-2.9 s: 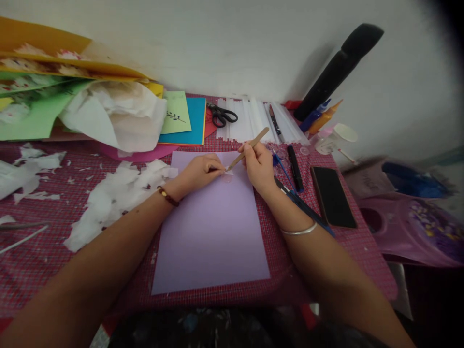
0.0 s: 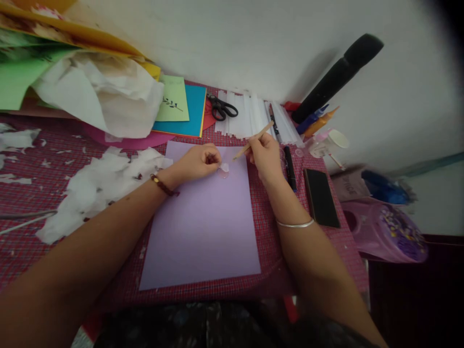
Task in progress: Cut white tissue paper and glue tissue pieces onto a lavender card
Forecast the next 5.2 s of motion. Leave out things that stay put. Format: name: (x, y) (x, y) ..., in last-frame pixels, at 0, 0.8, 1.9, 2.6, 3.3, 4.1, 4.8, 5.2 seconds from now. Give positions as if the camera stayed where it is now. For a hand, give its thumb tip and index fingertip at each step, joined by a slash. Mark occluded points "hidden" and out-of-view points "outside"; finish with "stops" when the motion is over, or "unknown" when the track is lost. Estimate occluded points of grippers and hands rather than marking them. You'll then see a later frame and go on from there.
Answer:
wooden stick: (253, 141) (248, 148) (246, 144) (251, 142) (261, 138) (284, 158) (286, 159) (282, 159)
small white tissue piece: hidden hidden hidden hidden hidden (237, 159) (211, 146) (207, 149)
small white tissue piece: hidden hidden hidden hidden hidden (240, 154) (218, 140) (213, 140)
left hand: (217, 166)/(217, 168) (217, 166)/(216, 168) (218, 165)/(218, 164) (203, 141)/(205, 136) (154, 168)/(169, 165) (232, 158)/(234, 160) (213, 140)/(211, 141) (207, 142)/(207, 140)
right hand: (249, 137)/(250, 143) (246, 142)/(246, 146) (241, 139)/(243, 144) (250, 137)/(251, 143) (261, 130)/(257, 135) (285, 149)/(279, 154) (286, 151)/(278, 156) (281, 151)/(274, 156)

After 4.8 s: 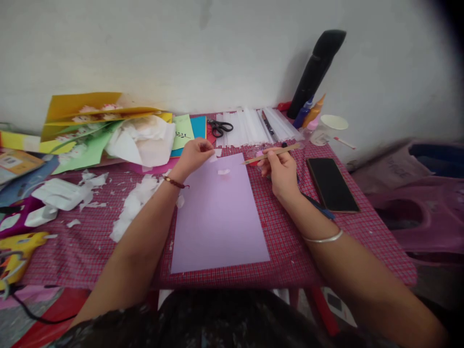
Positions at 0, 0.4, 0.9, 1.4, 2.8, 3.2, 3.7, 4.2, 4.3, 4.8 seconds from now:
wooden stick: (272, 155) (269, 155) (267, 156) (266, 157) (257, 158) (253, 160) (251, 161) (248, 162) (248, 162) (252, 161)
small white tissue piece: (212, 159) (210, 162) hidden hidden (229, 174) (230, 176) (225, 173) stops
small white tissue piece: (218, 153) (214, 153) (210, 149) (210, 151) (201, 145) stops
left hand: (213, 154)/(212, 155) (208, 156)/(208, 155) (212, 150)/(207, 149) (208, 149)/(208, 149) (225, 173)/(229, 176) (226, 172)/(231, 174) (218, 165)/(219, 163) (221, 174)/(224, 171) (221, 174)/(224, 171) (221, 171)/(222, 172)
right hand: (268, 148)/(265, 153) (266, 149)/(262, 154) (263, 152)/(259, 155) (262, 150)/(259, 156) (253, 153)/(251, 158) (247, 156)/(246, 160) (245, 157)/(244, 161) (241, 160)/(242, 162) (242, 159)/(242, 162) (246, 158)/(245, 162)

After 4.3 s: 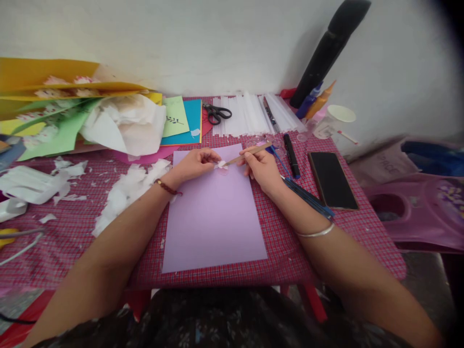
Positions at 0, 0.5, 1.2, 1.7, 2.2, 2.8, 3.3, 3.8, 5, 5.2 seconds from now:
wooden stick: (249, 154) (253, 153) (257, 152) (253, 153) (254, 153) (256, 154) (252, 154) (255, 154) (260, 150) (260, 149)
left hand: (218, 166)/(221, 163) (218, 162)/(219, 163) (209, 151)/(210, 152) (218, 164)/(221, 164) (220, 166)/(220, 166) (219, 166)/(220, 167) (220, 167)/(222, 168) (221, 166)/(219, 168) (186, 133)/(181, 140) (180, 124)/(183, 139)
right hand: (242, 150)/(242, 153) (247, 149)/(245, 154) (251, 147)/(248, 153) (248, 150)/(245, 154) (249, 150)/(246, 153) (251, 148)/(248, 155) (246, 148)/(244, 153) (249, 148)/(248, 154) (254, 142)/(252, 149) (254, 143)/(253, 149)

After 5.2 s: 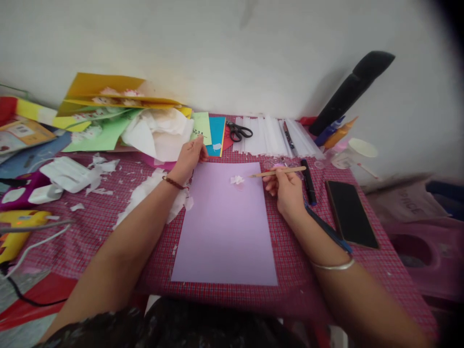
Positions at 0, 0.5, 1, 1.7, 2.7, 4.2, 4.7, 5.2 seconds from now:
wooden stick: (279, 172) (279, 173) (278, 174) (280, 178) (276, 178) (272, 175) (266, 180) (271, 178)
small white tissue piece: (217, 147) hidden hidden (223, 187) (245, 186) (237, 180) stops
left hand: (206, 139)/(206, 152) (215, 147)/(215, 125) (220, 148)/(218, 124) (226, 184)/(228, 160) (240, 180)/(250, 159) (225, 187)/(232, 172) stops
right hand: (274, 166)/(272, 170) (277, 167)/(272, 172) (278, 166)/(273, 172) (278, 167)/(274, 174) (271, 172)/(268, 177) (267, 171)/(263, 174) (261, 177)/(257, 180) (266, 174)/(263, 177)

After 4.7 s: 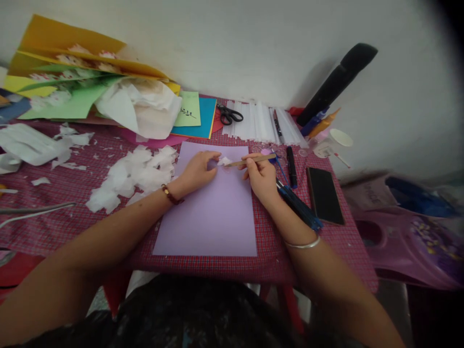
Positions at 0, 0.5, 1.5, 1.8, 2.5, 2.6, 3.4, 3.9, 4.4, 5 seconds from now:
wooden stick: (253, 160) (258, 159) (269, 158) (268, 157) (266, 157) (267, 157) (256, 158) (259, 158) (257, 157) (249, 160)
small white tissue piece: hidden hidden hidden (174, 185) (198, 168) (203, 168) (222, 162) (220, 163) (226, 164) (225, 162)
left hand: (212, 169)/(221, 155) (211, 165)/(218, 152) (174, 181)/(176, 181) (173, 182)/(173, 179) (199, 165)/(188, 162) (204, 167)/(194, 163) (220, 160)/(223, 159) (218, 159)/(219, 159) (224, 160)/(227, 163) (222, 152)/(223, 148)
right hand: (248, 157)/(244, 160) (254, 155)/(250, 158) (266, 154)/(261, 155) (265, 155)/(260, 155) (265, 152)/(260, 155) (264, 151)/(260, 155) (251, 156)/(248, 157) (255, 153)/(251, 156) (254, 152)/(249, 157) (242, 158)/(239, 162)

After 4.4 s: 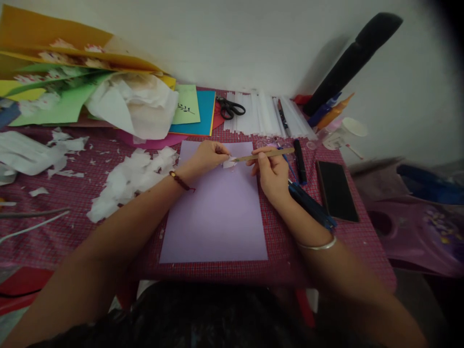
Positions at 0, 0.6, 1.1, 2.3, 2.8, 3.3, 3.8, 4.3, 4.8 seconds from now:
wooden stick: (264, 155) (254, 159) (269, 152) (264, 155) (262, 159) (259, 158) (258, 162) (238, 173) (236, 179)
small white tissue piece: hidden hidden hidden (169, 143) (216, 155) (220, 172) (226, 167) (229, 163) (229, 163)
left hand: (227, 159)/(230, 161) (225, 150)/(226, 145) (213, 138)/(212, 134) (170, 143)/(169, 135) (219, 157)/(217, 153) (222, 169)/(220, 166) (225, 162)/(226, 162) (221, 147)/(220, 148) (212, 145)/(212, 144)
right hand: (261, 150)/(254, 155) (247, 157)/(244, 161) (266, 147)/(261, 151) (262, 149)/(257, 154) (256, 156)/(253, 159) (253, 156)/(250, 158) (250, 160)/(245, 162) (235, 176)/(227, 175) (235, 177)/(227, 177)

